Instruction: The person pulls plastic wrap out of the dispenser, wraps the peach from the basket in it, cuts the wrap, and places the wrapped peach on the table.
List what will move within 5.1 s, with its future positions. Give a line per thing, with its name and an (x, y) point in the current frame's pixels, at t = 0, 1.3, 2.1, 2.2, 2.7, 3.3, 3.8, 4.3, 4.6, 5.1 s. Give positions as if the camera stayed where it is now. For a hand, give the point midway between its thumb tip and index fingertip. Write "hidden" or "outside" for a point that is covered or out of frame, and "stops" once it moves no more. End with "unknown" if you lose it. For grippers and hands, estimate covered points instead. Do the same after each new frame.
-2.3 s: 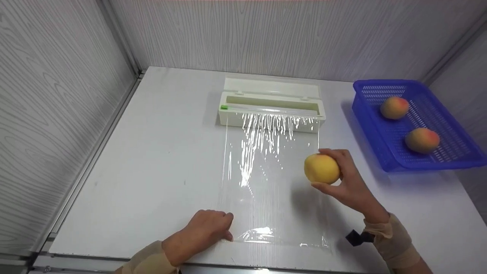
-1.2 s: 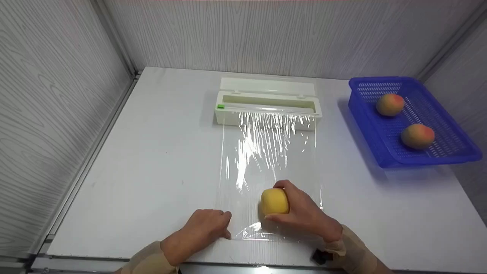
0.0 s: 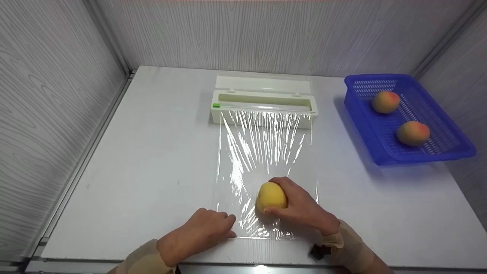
left hand: (228, 226) (238, 222) (239, 218) (239, 218) (240, 215) (243, 214) (243, 212) (241, 212) (241, 213) (243, 209)
right hand: (263, 193) (267, 197) (286, 223) (285, 229) (286, 228) (284, 226) (284, 222) (295, 222) (299, 217) (300, 206)

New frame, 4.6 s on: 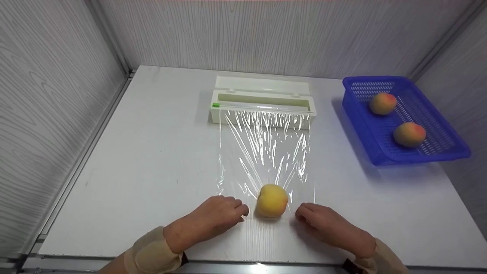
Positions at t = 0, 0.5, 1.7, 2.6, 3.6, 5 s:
yellow peach: (272, 200) (272, 200) (274, 197) (275, 195) (272, 190) (266, 180)
clear plastic wrap sheet: (266, 167) (266, 165) (266, 164) (266, 162) (265, 155) (266, 145)
left hand: (240, 211) (241, 207) (277, 203) (272, 193) (273, 178) (269, 162)
right hand: (296, 215) (297, 205) (296, 203) (291, 194) (295, 179) (269, 181)

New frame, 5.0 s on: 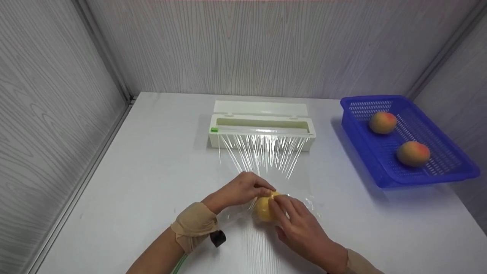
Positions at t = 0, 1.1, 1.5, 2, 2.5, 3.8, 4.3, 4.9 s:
yellow peach: (267, 207) (265, 197) (265, 196) (267, 196) (270, 196) (269, 187) (269, 182) (265, 179)
clear plastic wrap sheet: (266, 170) (264, 165) (268, 166) (265, 166) (264, 166) (263, 164) (263, 162) (264, 160)
left hand: (269, 188) (263, 177) (262, 166) (272, 187) (268, 189) (265, 183) (262, 180) (259, 175)
right hand: (270, 209) (264, 194) (262, 193) (262, 192) (262, 190) (264, 182) (266, 177) (265, 176)

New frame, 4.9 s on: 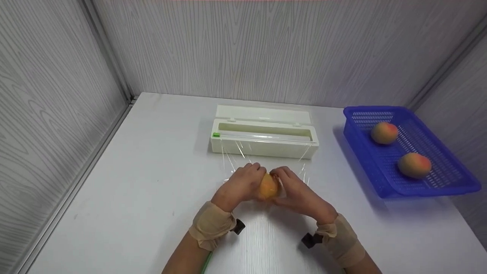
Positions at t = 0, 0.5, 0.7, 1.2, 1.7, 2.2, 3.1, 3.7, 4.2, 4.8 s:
yellow peach: (267, 187) (270, 184) (270, 184) (273, 181) (270, 180) (271, 174) (272, 169) (271, 163) stops
clear plastic wrap sheet: (267, 167) (266, 166) (267, 166) (269, 164) (268, 161) (268, 158) (269, 157) (268, 152) stops
left hand: (261, 183) (263, 183) (263, 181) (266, 179) (265, 175) (268, 170) (264, 164) (263, 159) stops
right hand: (268, 184) (268, 180) (267, 180) (266, 176) (268, 175) (269, 170) (269, 163) (270, 156) stops

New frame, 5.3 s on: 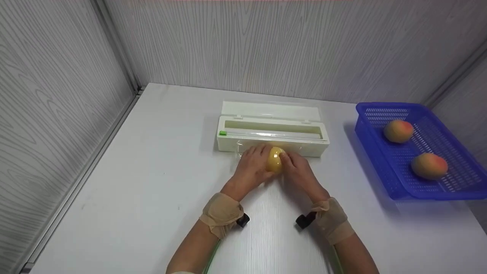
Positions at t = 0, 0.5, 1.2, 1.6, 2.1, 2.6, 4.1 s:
clear plastic wrap sheet: (274, 156) (274, 157) (269, 159) (238, 162) stops
left hand: (270, 156) (270, 157) (263, 151) (243, 136) (225, 130) stops
right hand: (277, 151) (277, 149) (276, 147) (272, 143) (248, 132) (224, 129) (228, 129)

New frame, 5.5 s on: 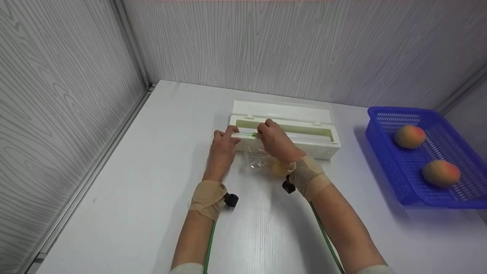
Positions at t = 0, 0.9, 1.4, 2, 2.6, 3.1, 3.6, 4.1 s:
green slide cutter: (255, 135) (286, 138) (313, 141) (315, 141) (330, 142) (334, 143) stops
right hand: (255, 129) (284, 133) (311, 136) (315, 137) (330, 138) (335, 139) (339, 139) (298, 147)

